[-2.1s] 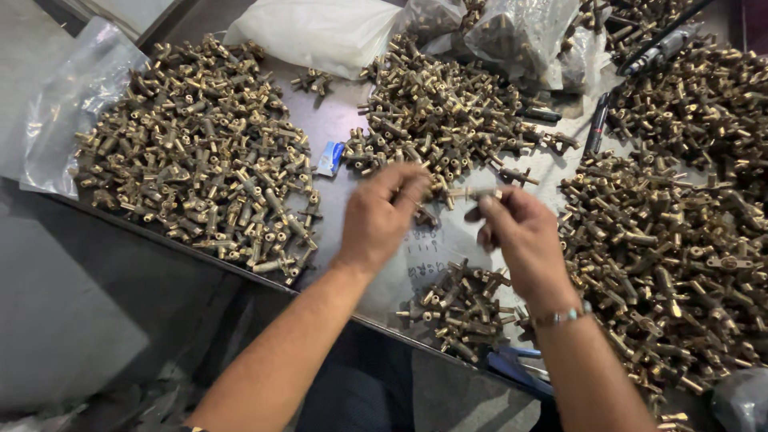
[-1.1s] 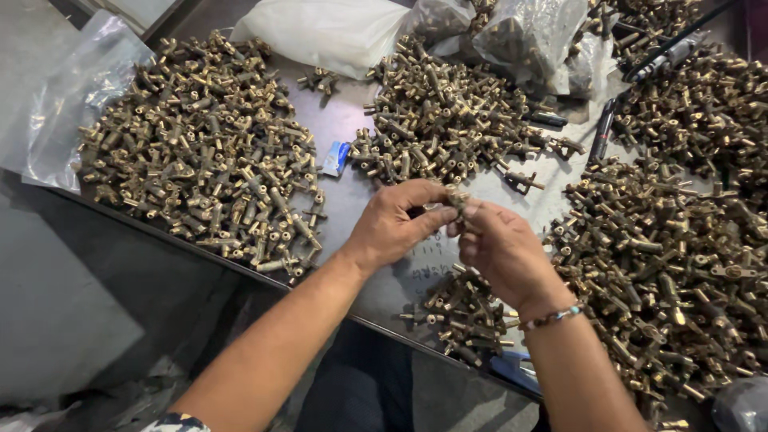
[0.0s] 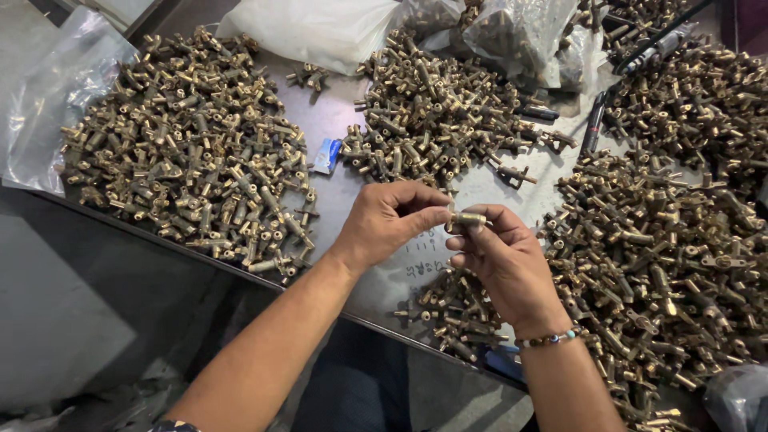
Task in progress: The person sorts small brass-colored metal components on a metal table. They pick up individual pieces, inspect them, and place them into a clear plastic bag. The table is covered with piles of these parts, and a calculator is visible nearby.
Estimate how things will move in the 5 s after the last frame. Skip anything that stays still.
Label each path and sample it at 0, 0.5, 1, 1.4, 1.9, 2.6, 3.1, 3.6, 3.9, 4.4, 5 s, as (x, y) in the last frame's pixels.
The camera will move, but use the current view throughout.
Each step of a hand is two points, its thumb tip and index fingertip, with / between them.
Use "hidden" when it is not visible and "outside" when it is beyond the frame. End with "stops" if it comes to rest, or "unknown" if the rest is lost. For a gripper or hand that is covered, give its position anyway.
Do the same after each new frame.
brass valve fitting: (466, 221) (456, 305) hidden hidden hidden hidden hidden hidden hidden hidden hidden
brass valve fitting: hidden hidden (454, 189) (449, 232) (457, 263) hidden hidden hidden hidden hidden hidden
brass valve fitting: hidden hidden hidden hidden hidden (437, 214) (440, 240) (460, 221) (472, 205) hidden hidden
brass valve fitting: hidden hidden hidden hidden hidden hidden hidden hidden (385, 202) (412, 207) (434, 193)
left hand: (446, 217)/(444, 206) (443, 306)/(440, 293) (440, 283)/(439, 270) (434, 250)/(424, 241) (438, 275)/(437, 261) (419, 228)/(405, 210) (426, 244)/(423, 237) (387, 216)/(391, 195) (380, 194)/(375, 187) (388, 199)/(390, 207) (398, 202)/(398, 199)
right hand: (478, 224)/(469, 215) (472, 209)/(476, 200) (450, 193)/(459, 185) (464, 237)/(457, 224) (481, 239)/(469, 218) (433, 227)/(445, 213) (442, 253)/(442, 237) (461, 230)/(462, 225) (483, 206)/(477, 206) (419, 215)/(414, 208) (455, 197)/(443, 198)

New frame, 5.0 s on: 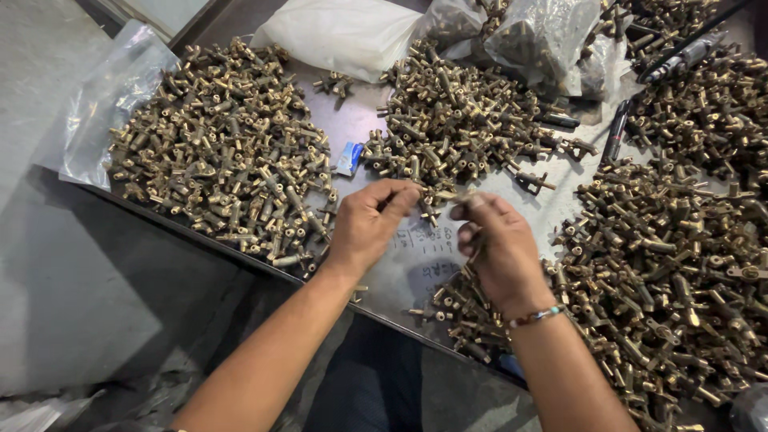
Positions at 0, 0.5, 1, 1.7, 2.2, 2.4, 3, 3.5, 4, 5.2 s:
brass valve fitting: (428, 210) (438, 204) (425, 196) (493, 175) hidden hidden hidden hidden hidden hidden
brass valve fitting: hidden hidden hidden hidden (409, 160) (412, 163) (431, 186) (440, 195) (446, 200) (457, 212)
left hand: (419, 202)/(419, 200) (428, 213)/(426, 208) (413, 196)/(418, 208) (421, 212)/(420, 184) (411, 186)/(409, 166) (411, 186)/(410, 169) (405, 181)/(408, 177) (413, 191)/(418, 185) (416, 193)/(421, 188) (439, 209)/(432, 208)
right hand: (474, 199)/(462, 200) (464, 216)/(461, 191) (433, 212)/(433, 197) (516, 148)/(499, 152) (483, 56)/(509, 46) (457, 140)/(462, 126) (436, 200)/(436, 179) (450, 204)/(454, 185) (460, 210)/(462, 196) (468, 223)/(465, 207)

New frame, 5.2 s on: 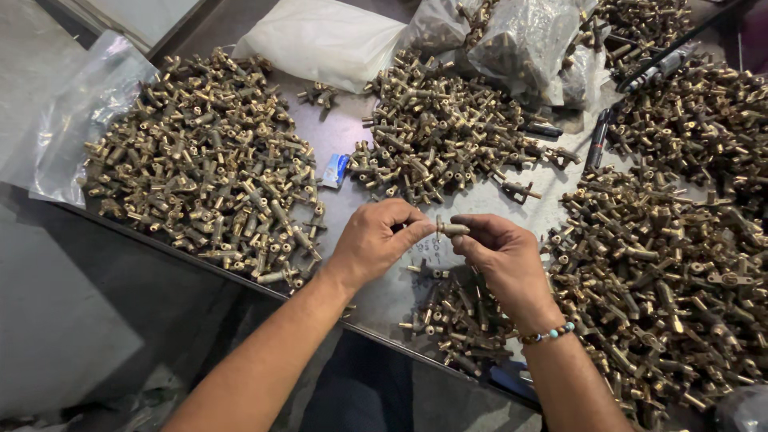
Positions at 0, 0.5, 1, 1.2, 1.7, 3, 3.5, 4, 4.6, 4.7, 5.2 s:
brass valve fitting: hidden hidden (417, 218) (417, 224) (426, 229) (422, 216) (398, 218) (402, 217) (409, 218) (408, 221) hidden
brass valve fitting: hidden hidden (436, 206) (440, 210) (441, 202) (442, 201) (435, 209) (448, 213) (452, 217) (449, 222) (440, 240)
left hand: (431, 227)/(424, 225) (404, 203)/(402, 180) (402, 217)/(406, 200) (405, 221)/(411, 208) (414, 228)/(416, 217) (417, 206)/(418, 202) (399, 193)/(394, 194) (399, 193)/(395, 194) (408, 195)/(404, 198) (410, 196)/(405, 198) (420, 217)/(419, 208)
right hand: (459, 239)/(456, 222) (482, 119)/(480, 102) (448, 223)/(449, 210) (452, 223)/(457, 212) (437, 243)/(441, 228) (445, 211)/(453, 193) (418, 216)/(442, 200) (462, 203)/(441, 196) (464, 227)/(454, 209) (454, 231)/(451, 211) (458, 229)/(438, 216)

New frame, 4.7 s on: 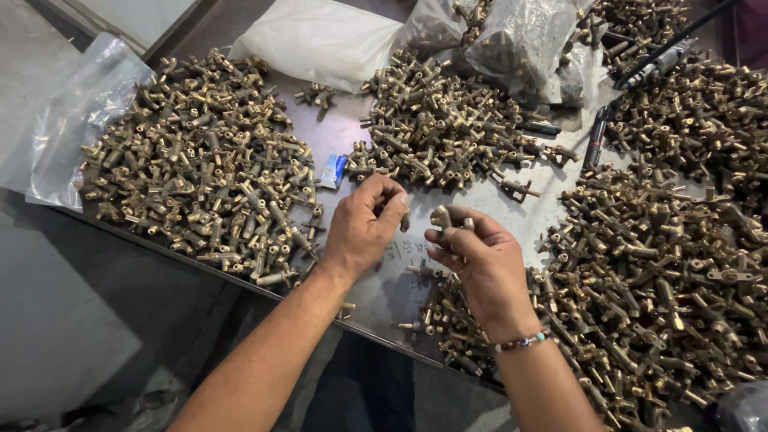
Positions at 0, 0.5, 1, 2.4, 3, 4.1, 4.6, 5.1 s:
brass valve fitting: (444, 221) (436, 239) (446, 165) hidden hidden hidden hidden hidden
brass valve fitting: hidden hidden hidden (466, 217) (452, 245) (472, 237) (468, 252) (468, 267)
brass valve fitting: hidden hidden hidden (421, 208) (426, 219) (433, 222) (468, 230) hidden
left hand: (405, 196)/(400, 197) (415, 217)/(414, 208) (364, 170)/(362, 148) (411, 206)/(415, 198) (403, 209)/(417, 204) (407, 209)/(415, 210) (412, 209)/(413, 181) (417, 208)/(404, 182)
right hand: (449, 230)/(446, 210) (453, 228)/(434, 215) (471, 141)/(443, 148) (483, 224)/(473, 223) (472, 231)/(454, 228) (438, 233)/(439, 216) (485, 219)/(473, 222) (463, 230)/(461, 218)

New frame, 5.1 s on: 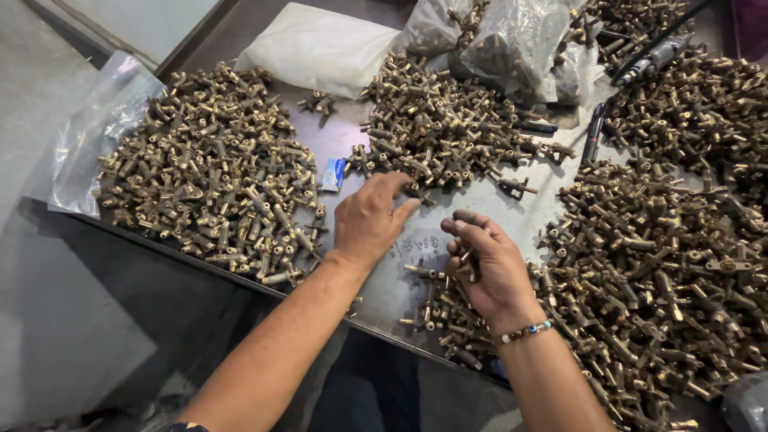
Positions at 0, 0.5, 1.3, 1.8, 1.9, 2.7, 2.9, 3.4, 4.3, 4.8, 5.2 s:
brass valve fitting: (468, 262) (467, 262) (452, 263) (478, 92) hidden hidden hidden hidden hidden hidden hidden
brass valve fitting: (420, 194) (422, 209) (443, 231) hidden hidden hidden hidden hidden hidden hidden hidden
brass valve fitting: hidden hidden hidden (357, 149) (357, 152) (425, 190) (431, 199) hidden hidden hidden hidden
left hand: (417, 205)/(405, 181) (419, 207)/(414, 202) (432, 222)/(434, 214) (369, 169)/(363, 145) (373, 172)/(366, 155) (407, 195)/(414, 193) (415, 196)/(420, 191) (361, 144)/(362, 139) (444, 113)/(441, 108) (375, 53)/(380, 54) (373, 61)/(360, 55)
right hand: (463, 226)/(461, 215) (460, 225)/(456, 213) (456, 222)/(445, 217) (524, 50)/(496, 54) (501, 53)/(513, 55) (426, 199)/(439, 167) (436, 196)/(442, 181) (457, 161)/(469, 142) (496, 133)/(491, 124) (466, 226)/(454, 237) (462, 242)/(451, 248)

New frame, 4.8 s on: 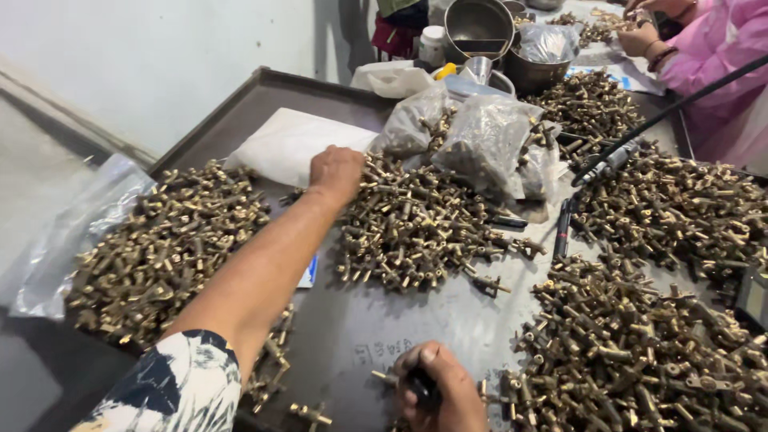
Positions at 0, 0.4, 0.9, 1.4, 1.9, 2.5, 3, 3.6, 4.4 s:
clear plastic bag: (300, 144) (313, 145) (313, 157) (354, 207) (414, 279) (416, 260) (417, 262) (412, 264) (390, 276)
left hand: (352, 167)/(357, 167) (352, 170)/(341, 165) (340, 123)/(331, 121) unknown
right hand: (431, 350)/(419, 361) (429, 366)/(416, 373) (417, 376)/(411, 351) (429, 329)/(459, 290) (477, 252)/(491, 254) (494, 280)/(505, 262) (482, 312)/(504, 297) (456, 306)/(471, 295) (410, 310)/(414, 264)

